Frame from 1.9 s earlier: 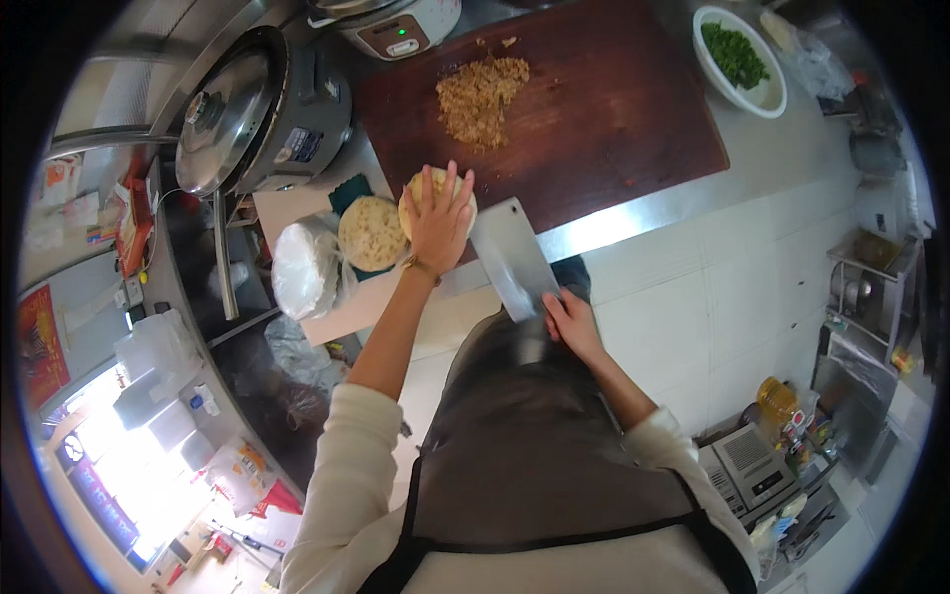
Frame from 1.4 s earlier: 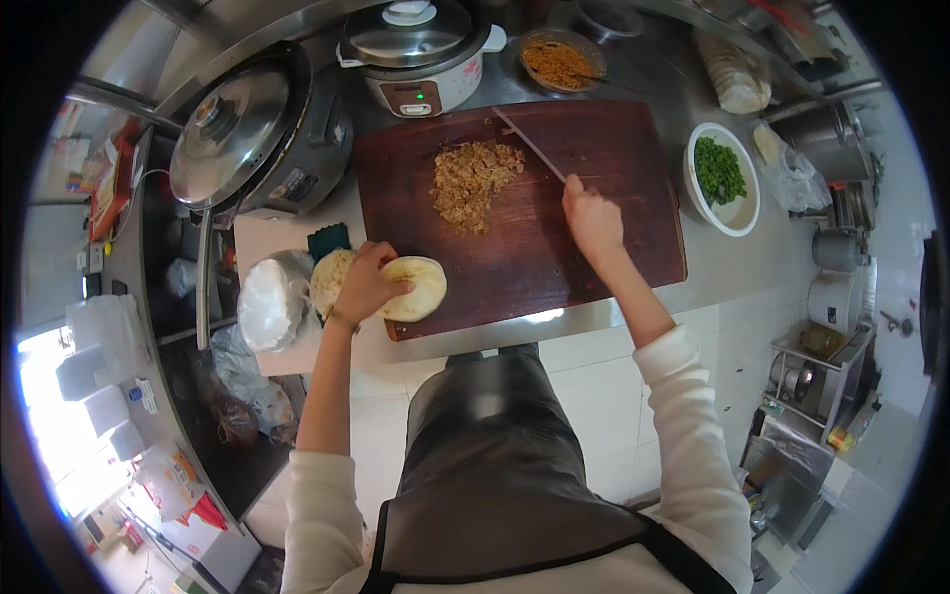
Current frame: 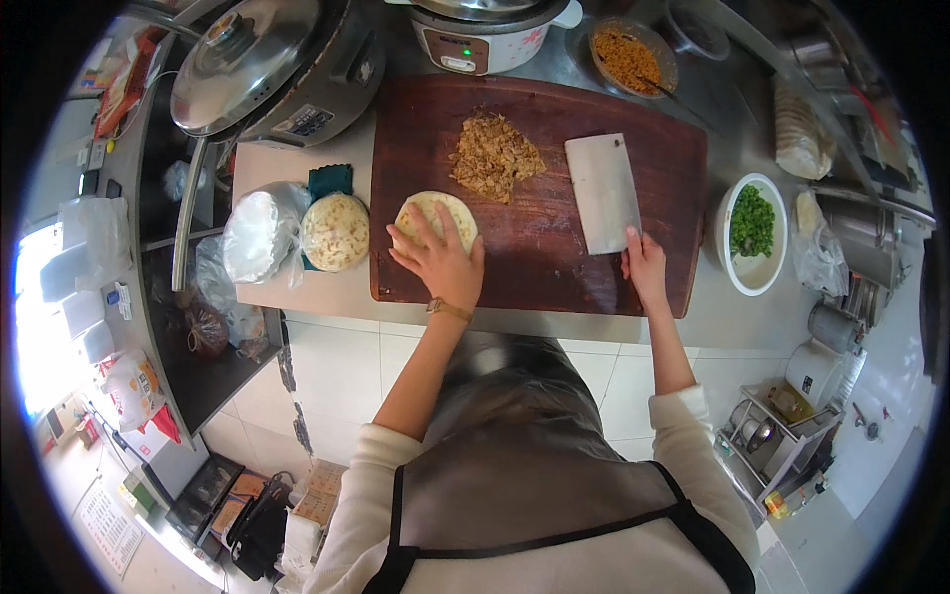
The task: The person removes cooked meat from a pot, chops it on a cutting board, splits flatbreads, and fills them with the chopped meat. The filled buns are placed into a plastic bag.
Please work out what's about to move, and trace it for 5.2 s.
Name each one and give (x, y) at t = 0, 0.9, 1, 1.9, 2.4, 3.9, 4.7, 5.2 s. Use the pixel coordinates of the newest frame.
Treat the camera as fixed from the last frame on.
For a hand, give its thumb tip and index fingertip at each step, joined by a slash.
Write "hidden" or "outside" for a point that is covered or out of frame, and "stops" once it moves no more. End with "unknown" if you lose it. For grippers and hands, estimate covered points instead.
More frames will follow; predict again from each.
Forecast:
steel cleaver with wooden handle: (604, 196) (527, 251) (519, 256) (504, 231) (568, 180) (515, 251) (502, 270) (502, 231)
split round flatbread: (436, 227) (440, 223) (435, 224) (445, 213) (456, 207) (441, 221) stops
chopped cooked meat: (494, 156) (498, 190) (478, 208) hidden hidden (456, 210) stops
left hand: (476, 239)/(440, 202) (405, 236)/(405, 203) (405, 235)/(408, 202) (471, 214)/(464, 183) (491, 208)/(464, 174) (398, 235)/(419, 219) (387, 246)/(409, 224) (402, 241)/(420, 223)
right hand: (624, 228)/(619, 249) (545, 268)/(548, 289) (539, 272)/(550, 293) (499, 219)/(548, 226) (612, 177)/(638, 199) (530, 304)/(540, 308) (517, 330)/(527, 332) (533, 282)/(545, 291)

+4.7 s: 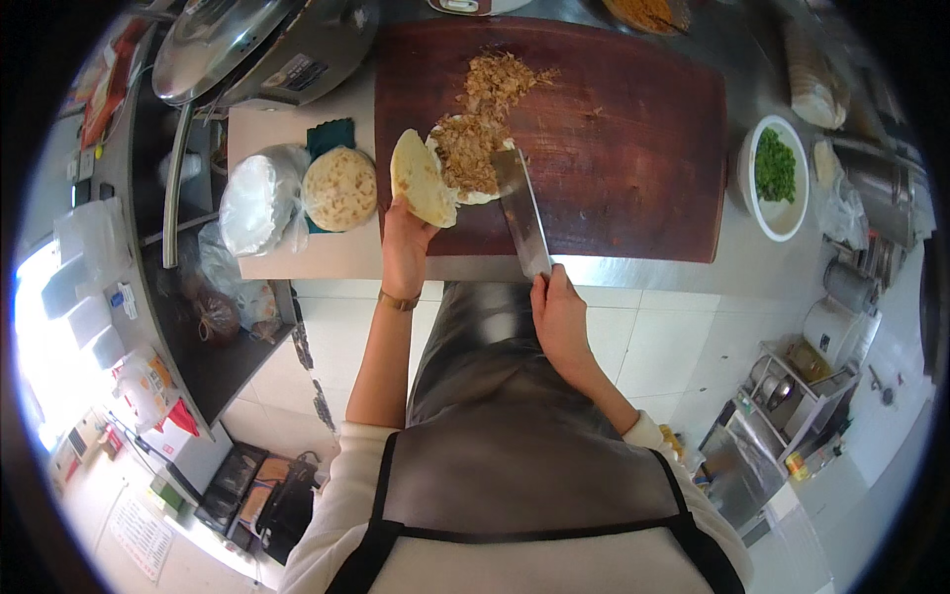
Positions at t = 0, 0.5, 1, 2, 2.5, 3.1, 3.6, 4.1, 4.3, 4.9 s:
steel cleaver with wooden handle: (522, 215) (519, 172) (565, 104) (505, 221) (620, 184) (530, 176) (547, 148) (476, 188) (507, 186) (491, 200)
split round flatbread: (451, 169) (453, 168) (462, 165) (465, 158) (468, 154) (452, 166) (435, 163) (422, 178) stops
chopped cooked meat: (469, 151) (463, 155) (471, 156) hidden hidden hidden hidden (426, 168) (442, 166) (442, 165)
left hand: (397, 195)/(419, 173) (412, 189)/(431, 170) (417, 193)/(429, 175) (473, 157)/(464, 118) (479, 156)/(459, 122) (416, 181)/(404, 169) (478, 165)/(413, 130) (372, 194)/(389, 166) (365, 193)/(386, 162) (380, 205)/(401, 174)
right hand: (543, 279)/(553, 280) (557, 225)/(570, 235) (595, 129)/(603, 147) (515, 240)/(530, 249) (632, 229)/(627, 249) (549, 214)/(552, 235) (570, 181)/(578, 200) (512, 254)/(511, 219) (519, 262)/(530, 231) (477, 277)/(500, 239)

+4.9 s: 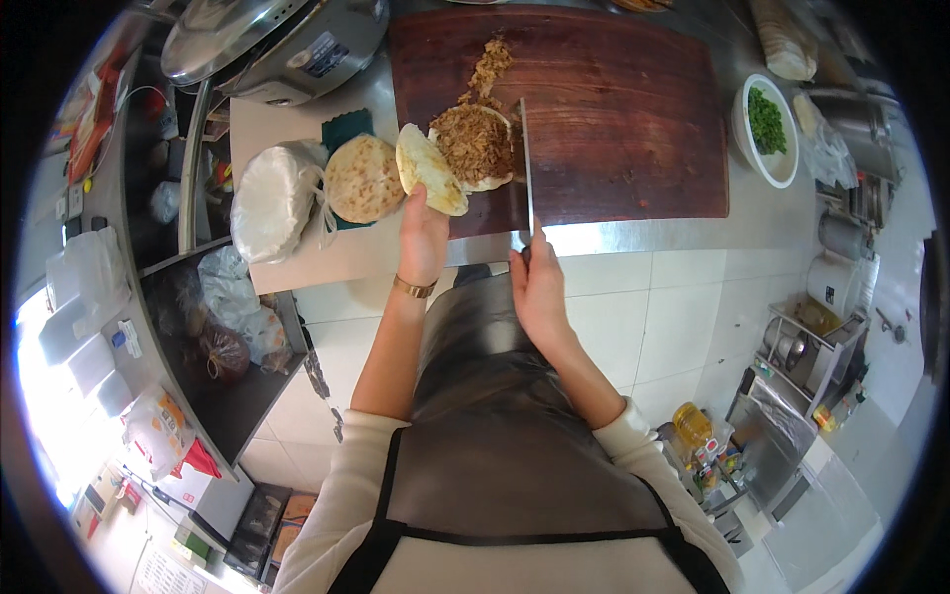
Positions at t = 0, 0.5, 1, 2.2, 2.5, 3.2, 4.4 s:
steel cleaver with wooden handle: (524, 174) (514, 166) (518, 162) (523, 193) (474, 213) (579, 179) (595, 167)
left hand: (416, 185)/(429, 157) (410, 191)/(426, 167) (413, 189)/(425, 167) (406, 182)/(432, 174) (404, 185)/(430, 177) (482, 155)/(444, 126) (496, 131)/(452, 104)
right hand: (518, 253)/(538, 212) (546, 232)/(553, 227) (549, 232)/(559, 219) (544, 262)/(549, 263) (511, 251)/(513, 266) (608, 215)/(604, 232) (615, 231)/(613, 221)

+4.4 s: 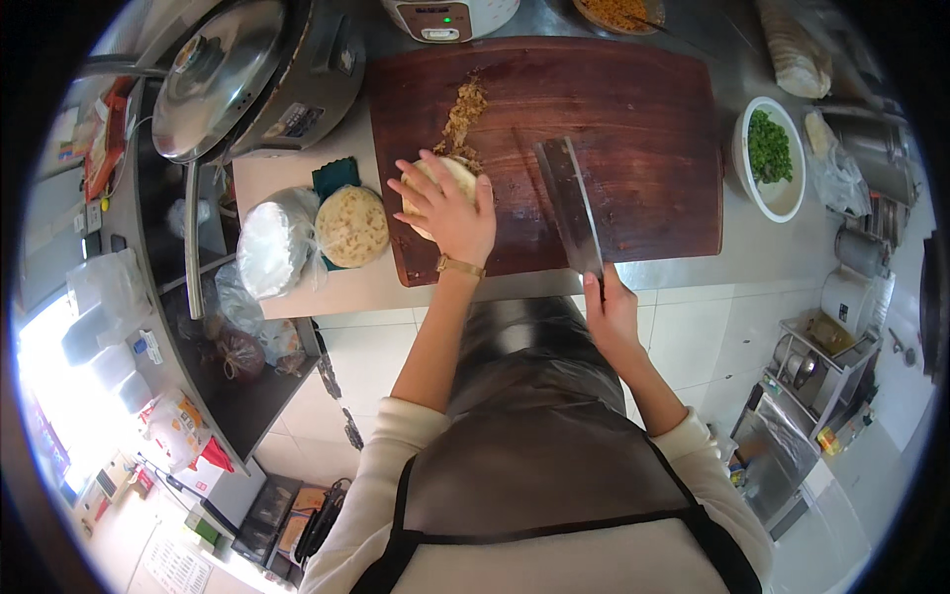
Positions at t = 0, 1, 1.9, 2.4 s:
steel cleaver with wooden handle: (572, 211) (501, 275) (450, 143) (489, 166)
chopped cooked meat: hidden (453, 186) (449, 196) (461, 213)
left hand: (472, 178)/(428, 153) (407, 231)/(416, 236) (384, 258)/(397, 253) (402, 245)/(413, 238)
right hand: (587, 277)/(588, 265) (537, 352)/(535, 328) (520, 127)/(531, 119) (570, 142)/(547, 133)

